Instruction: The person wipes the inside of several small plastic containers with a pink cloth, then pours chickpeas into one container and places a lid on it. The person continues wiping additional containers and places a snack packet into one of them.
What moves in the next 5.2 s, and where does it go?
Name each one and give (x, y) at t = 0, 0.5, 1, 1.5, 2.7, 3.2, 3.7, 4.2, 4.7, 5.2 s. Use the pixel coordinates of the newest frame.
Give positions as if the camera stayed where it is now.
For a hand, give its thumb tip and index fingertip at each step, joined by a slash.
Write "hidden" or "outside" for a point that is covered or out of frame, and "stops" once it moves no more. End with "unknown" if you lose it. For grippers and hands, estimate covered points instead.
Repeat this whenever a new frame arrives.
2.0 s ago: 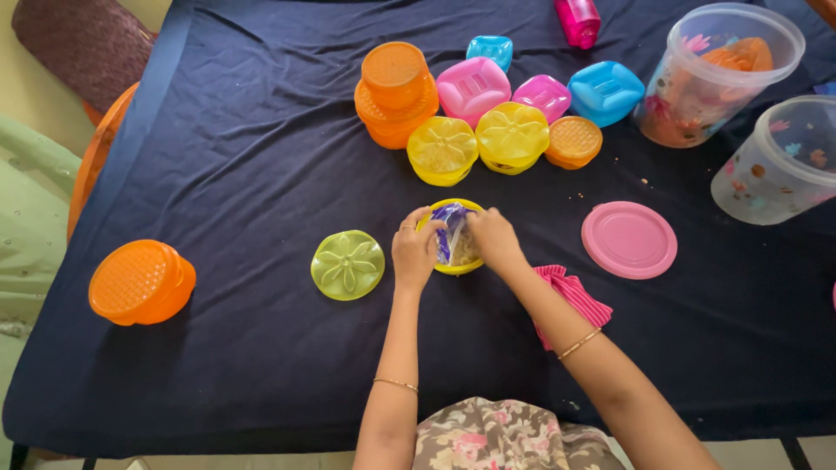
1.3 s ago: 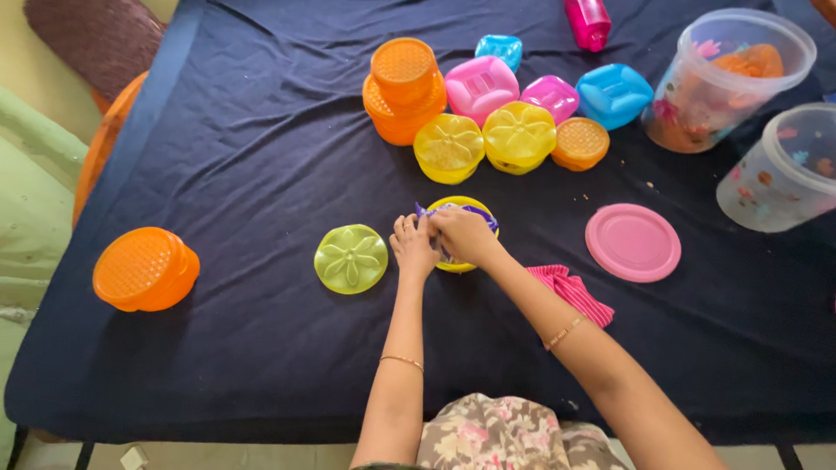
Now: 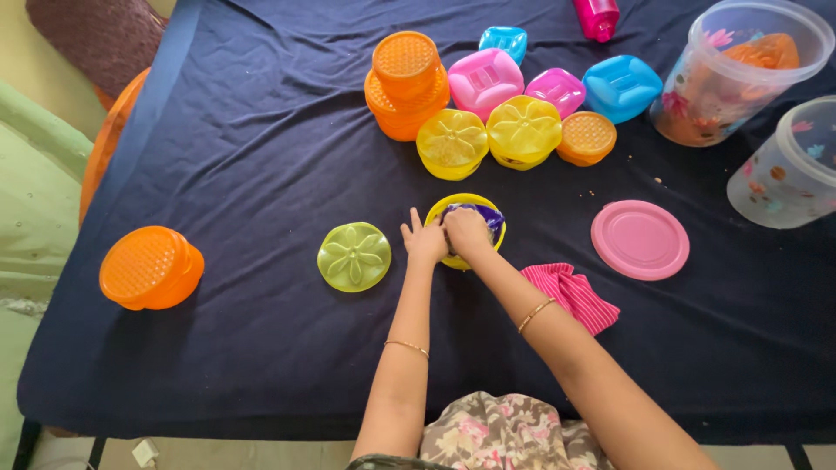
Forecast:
translucent yellow flower-pattern lid: (354, 256) (354, 256) (354, 256) (354, 256) (361, 245) (413, 193) (499, 211) (481, 223) (458, 197) (468, 206)
pink striped cloth: (575, 295) (575, 295) (575, 295) (575, 295) (541, 281) (587, 309) (558, 242) (488, 181) (462, 234) (505, 213)
purple and clear snack packet: (472, 226) (466, 224) (468, 221) (476, 217) (433, 212) stops
left hand: (447, 239)/(447, 221) (458, 244)/(445, 217) (456, 243)/(439, 213) (456, 235)/(439, 204) (338, 250)/(326, 249) (384, 211)/(391, 188) (462, 214)/(468, 196) (440, 217)/(461, 202) (410, 214)/(431, 195) (413, 216)/(434, 197)
right hand: (450, 230)/(453, 229) (453, 228)/(456, 228) (481, 230)/(478, 225) (565, 354)/(568, 351) (552, 305)/(544, 278) (588, 319)/(593, 299) (549, 251)/(565, 216) (494, 202)/(482, 172) (470, 253)/(456, 219) (508, 230)/(501, 200)

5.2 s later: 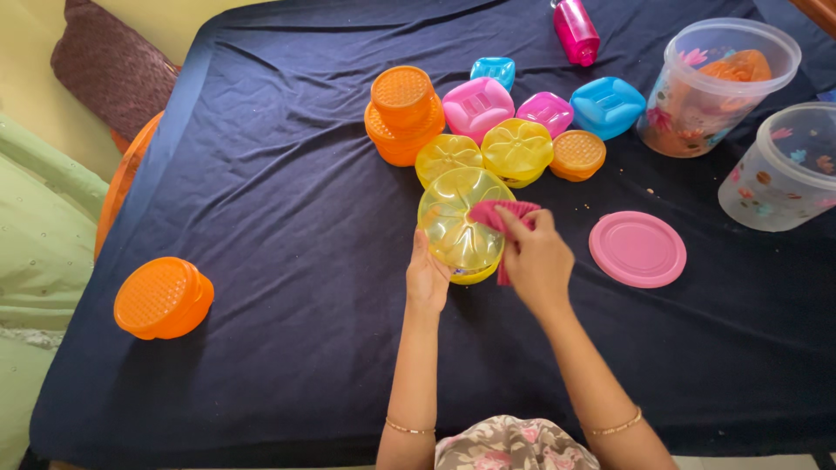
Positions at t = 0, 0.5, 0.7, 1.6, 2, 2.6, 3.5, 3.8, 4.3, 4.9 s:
translucent yellow flower-pattern lid: (468, 218) (479, 224) (488, 216) (494, 244) (484, 240) (481, 229) (490, 235) (489, 238) (490, 249) (469, 236)
pink striped cloth: (503, 222) (515, 258) (511, 250) (480, 226) (493, 215) (471, 245) (472, 226) (473, 230) (484, 224) (481, 259)
left hand: (416, 230)/(436, 211) (423, 235)/(448, 219) (446, 239)/(436, 224) (443, 236)/(464, 228) (438, 239)/(455, 228) (431, 238)/(454, 224) (437, 238)/(459, 225) (436, 240)/(456, 227) (440, 253)/(457, 240) (421, 249)/(445, 231)
right hand: (506, 237)/(498, 209) (522, 225)/(505, 220) (496, 236)/(501, 219) (479, 235)/(477, 217) (498, 224)/(504, 199) (465, 275)/(456, 239) (470, 254)/(461, 217) (458, 264)/(441, 230) (478, 254)/(462, 228) (470, 280)/(462, 256)

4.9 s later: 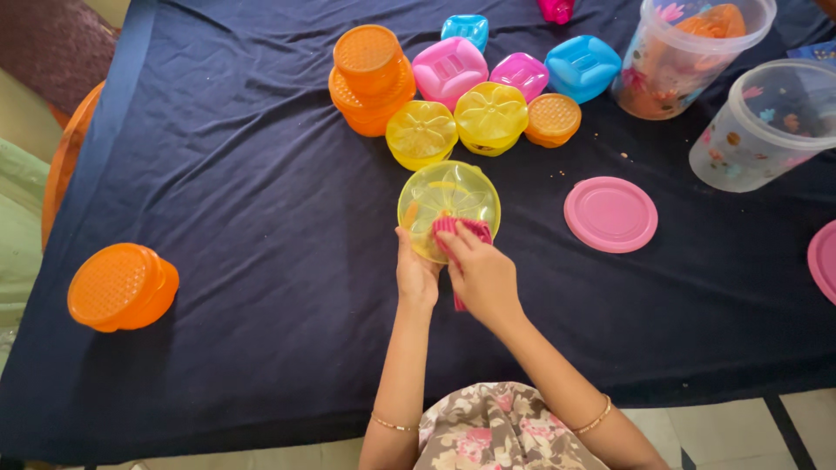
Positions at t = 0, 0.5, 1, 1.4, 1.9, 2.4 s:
translucent yellow flower-pattern lid: (448, 213) (477, 226) (492, 229) (486, 227) (466, 217) (474, 235)
pink striped cloth: (461, 238) (477, 260) (490, 233) (486, 217) (451, 237) (467, 204)
left hand: (398, 228)/(423, 208) (426, 231)/(450, 216) (440, 231)/(464, 223) (432, 225)/(454, 215) (412, 223)/(440, 212) (428, 224)/(447, 217)
right hand: (450, 260)/(441, 235) (471, 280)/(460, 256) (489, 240)/(479, 218) (476, 232)/(475, 205) (444, 255)/(430, 233) (472, 215)/(460, 194)

